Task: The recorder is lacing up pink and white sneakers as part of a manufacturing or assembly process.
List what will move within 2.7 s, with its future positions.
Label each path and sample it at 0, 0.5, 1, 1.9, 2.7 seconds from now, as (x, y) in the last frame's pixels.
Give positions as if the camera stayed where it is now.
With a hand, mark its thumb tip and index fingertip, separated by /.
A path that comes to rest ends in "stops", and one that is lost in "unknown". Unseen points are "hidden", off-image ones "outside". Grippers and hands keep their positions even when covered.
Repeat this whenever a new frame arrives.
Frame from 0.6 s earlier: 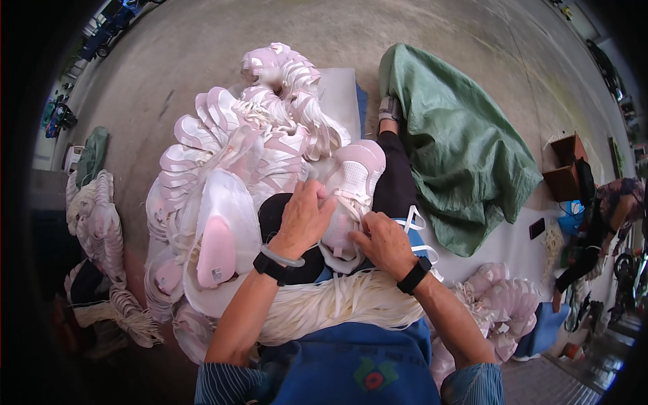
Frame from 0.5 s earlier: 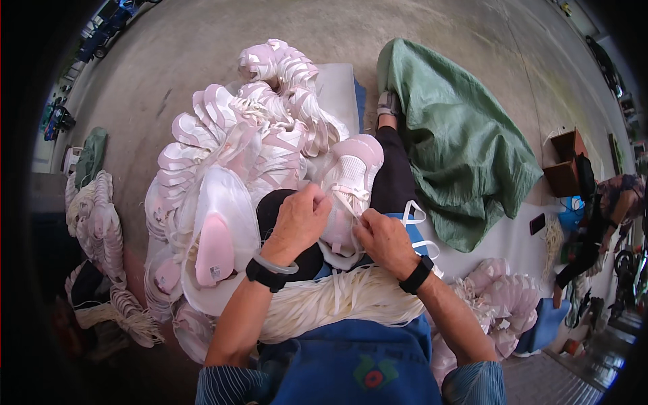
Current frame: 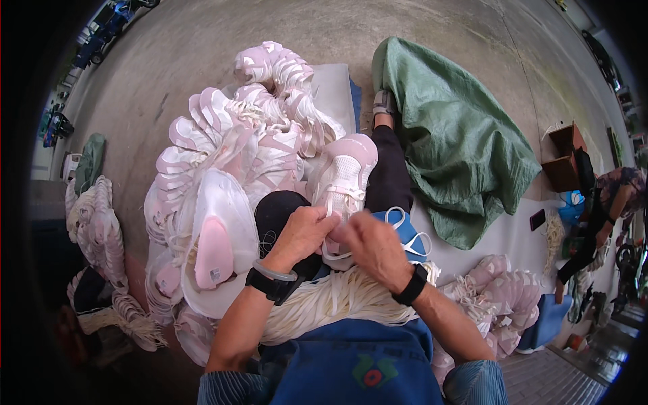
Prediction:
white flat shoelace: (337, 225) (334, 242) (336, 235) (339, 240) (364, 220)
left hand: (340, 214)/(336, 225) (324, 208)/(332, 224) (337, 223)/(332, 230) (288, 191)/(302, 204) (261, 169)/(276, 165)
right hand: (340, 232)/(350, 231) (343, 218)/(351, 220) (334, 260)/(341, 259) (385, 240)/(393, 232) (549, 237)/(543, 232)

